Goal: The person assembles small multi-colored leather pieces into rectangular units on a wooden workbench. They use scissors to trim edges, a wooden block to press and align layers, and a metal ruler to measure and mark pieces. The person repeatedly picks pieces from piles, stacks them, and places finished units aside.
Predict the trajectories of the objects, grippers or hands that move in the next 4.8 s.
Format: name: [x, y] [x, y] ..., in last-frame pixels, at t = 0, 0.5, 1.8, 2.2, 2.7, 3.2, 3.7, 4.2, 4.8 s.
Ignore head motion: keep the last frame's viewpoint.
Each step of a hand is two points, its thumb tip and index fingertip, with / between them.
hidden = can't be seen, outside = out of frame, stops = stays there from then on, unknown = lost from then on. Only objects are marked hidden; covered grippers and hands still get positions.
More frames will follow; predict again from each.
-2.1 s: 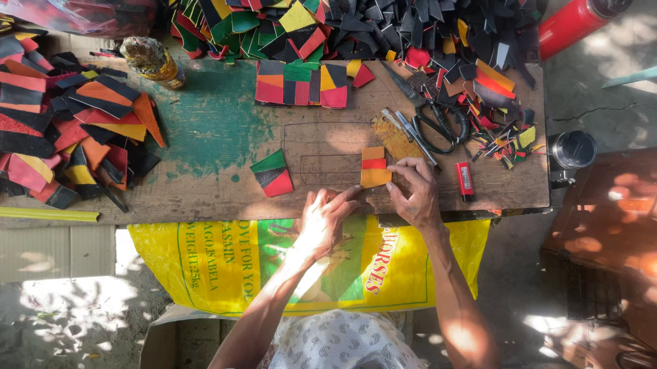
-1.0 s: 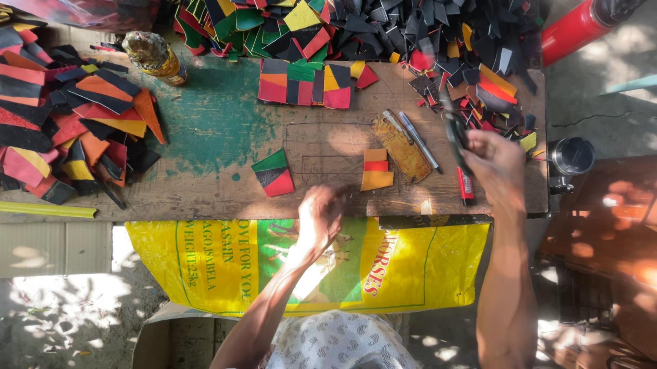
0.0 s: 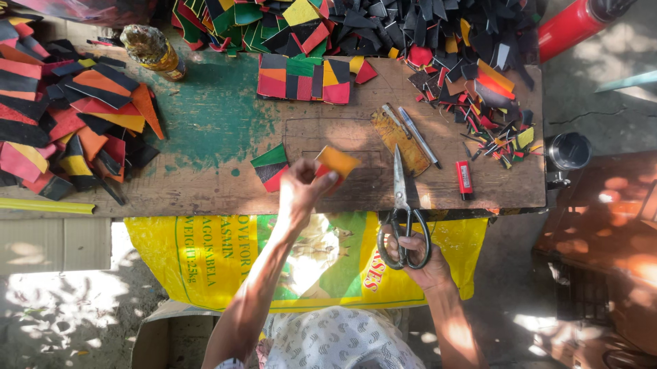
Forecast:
black-handled scissors: [402, 213] [369, 226] [379, 241] [367, 243] [367, 241] [370, 242] [371, 242] [373, 242] [385, 234]
orange leather piece with red stripe: [335, 166] [361, 178] [340, 176] [352, 182] [355, 186] [358, 188] [361, 189] [363, 189] [377, 188]
left hand: [335, 174]/[328, 166] [330, 183]/[355, 181] [339, 183]/[335, 163] [352, 188]/[347, 168] [355, 192]/[350, 171] [359, 193]/[354, 172] [361, 193]/[356, 172] [365, 192]/[361, 171] [379, 189]/[376, 168]
right hand: [404, 240]/[386, 232] [389, 253]/[358, 251] [355, 257]/[369, 260] [346, 252]/[355, 250] [348, 250]/[357, 249] [353, 250]/[359, 253] [358, 254]/[360, 254] [357, 248]/[362, 261] [369, 236]/[368, 249]

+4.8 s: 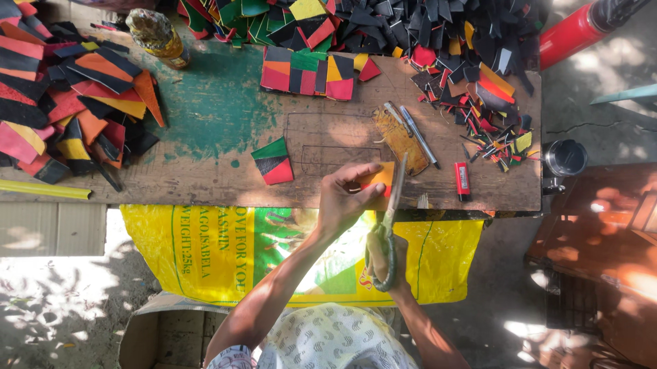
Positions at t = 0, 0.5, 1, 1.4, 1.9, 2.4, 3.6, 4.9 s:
black-handled scissors: [386, 231] [428, 169] [427, 171] [426, 171] [422, 167] [437, 166] stops
orange leather piece with red stripe: [380, 184] [356, 146] [378, 165] [379, 159] stops
green, black and red leather piece: [273, 162] [273, 162] [273, 162] [273, 162] [273, 162] [282, 157] [227, 164] hidden
red leather piece with yellow stripe: hidden hidden hidden hidden hidden hidden [116, 136] [250, 149]
heap of red, black and yellow leather pieces: [70, 103] [70, 103] [70, 103] [70, 103] [70, 103] [70, 103] [70, 103] [41, 113]
left hand: [382, 185]/[380, 165] [345, 198]/[333, 171] [375, 190]/[363, 171] [371, 186]/[369, 140] [336, 149]/[336, 117] [286, 169]/[269, 150] [110, 186]/[99, 179] [143, 64]/[67, 18]
right hand: [370, 233]/[368, 246] [409, 188]/[446, 178] [419, 187]/[437, 170] [426, 189]/[437, 169] [421, 189]/[432, 167] [387, 177]/[391, 167] [358, 184]/[359, 175] [358, 185]/[362, 176]

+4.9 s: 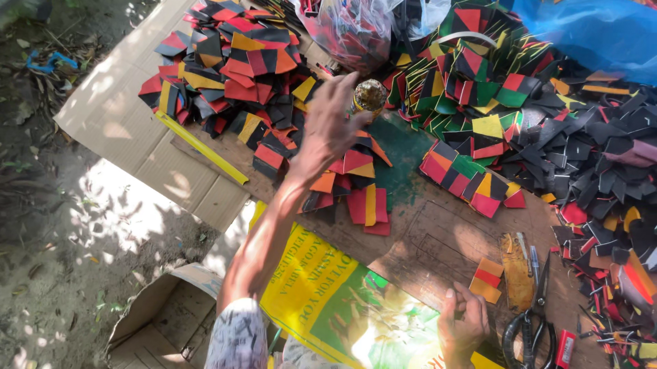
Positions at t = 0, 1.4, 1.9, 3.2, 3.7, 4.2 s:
orange, black and red leather piece: hidden hidden hidden [420, 240] [440, 261] [435, 256]
heap of red, black and yellow leather pieces: [262, 108] [268, 132] [286, 112] stops
left hand: [364, 120]/[348, 79] [345, 116]/[334, 99] [337, 210]/[315, 178] [399, 253]/[399, 250] [418, 276]/[418, 255] [436, 242]/[440, 237]
right hand: [450, 292]/[458, 287] [453, 294]/[459, 288] [403, 261]/[414, 243] [440, 325]/[450, 311] [443, 341]/[449, 329] [438, 351]/[444, 335]

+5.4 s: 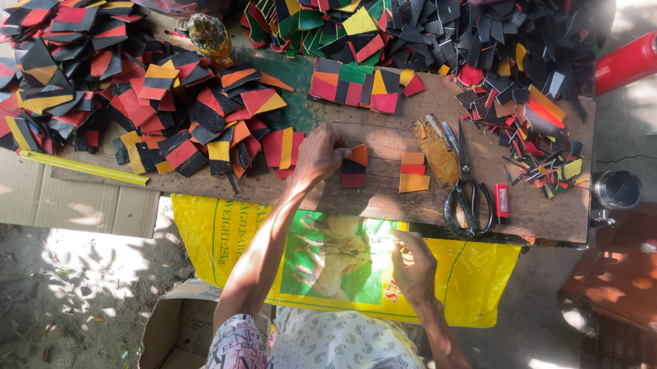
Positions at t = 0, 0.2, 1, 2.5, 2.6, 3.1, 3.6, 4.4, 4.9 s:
black-handled scissors: [466, 184] [466, 184] [468, 191] [434, 242] [426, 253] [384, 274] [381, 275] [367, 259] [362, 259]
orange, black and red leather piece: [354, 166] [354, 165] [353, 164] [348, 163] [349, 162] [350, 163] [329, 163] [348, 170] [347, 169]
left hand: [349, 152]/[344, 150] [346, 147]/[344, 146] [338, 142]/[342, 136] [344, 146]/[343, 137] [342, 144]/[344, 137] [345, 154]/[344, 143] [322, 143]/[322, 139] [343, 152]/[345, 146] [342, 150]/[347, 146]
right hand: [394, 247]/[394, 231] [442, 234]/[444, 225] [470, 227]/[487, 204] [421, 283]/[418, 253] [410, 294]/[406, 271] [370, 297]/[376, 301] [366, 297]/[371, 296] [353, 282]/[360, 283] [350, 279]/[351, 282]

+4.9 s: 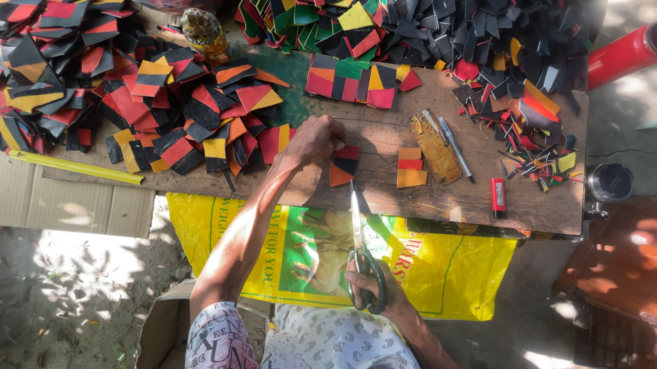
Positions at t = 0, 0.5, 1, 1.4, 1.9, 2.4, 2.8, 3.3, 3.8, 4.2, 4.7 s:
black-handled scissors: [361, 254] [362, 255] [367, 251] [372, 254] [373, 255] [372, 249] stops
orange, black and red leather piece: [344, 165] [345, 166] [346, 164] [345, 164] [352, 169] [361, 176] [366, 179] stops
left hand: [339, 146]/[344, 141] [341, 146]/[345, 142] [336, 144]/[341, 135] [344, 173]/[344, 155] [353, 182]/[352, 159] [362, 190]/[362, 166] [367, 192]/[365, 167] [369, 194]/[368, 170] stops
right hand: [350, 275]/[350, 277] [350, 272]/[352, 274] [358, 270]/[356, 270] [351, 283]/[361, 272] [354, 265]/[357, 256] [347, 255]/[360, 252] [353, 249]/[362, 254] [361, 256]/[364, 257] [364, 260]/[367, 264] [364, 259]/[367, 265] [361, 255]/[365, 267]

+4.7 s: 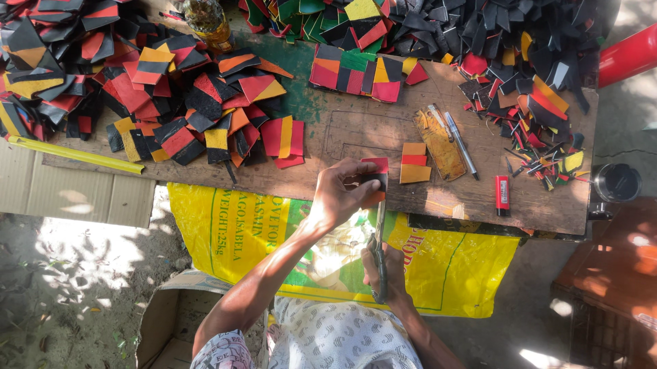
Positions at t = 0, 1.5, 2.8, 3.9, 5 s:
black-handled scissors: [379, 244] [386, 233] [495, 172] [503, 168] [503, 168]
orange, black and red leather piece: [375, 178] [381, 180] [350, 155] stops
left hand: [377, 188]/[376, 167] [384, 186]/[386, 160] [347, 181]/[355, 130] [349, 50]/[344, 22] [376, 186]/[392, 166]
right hand: [363, 251]/[367, 262] [370, 236]/[372, 245] [477, 189]/[505, 174] [460, 122]/[458, 110] [425, 172]/[428, 163]

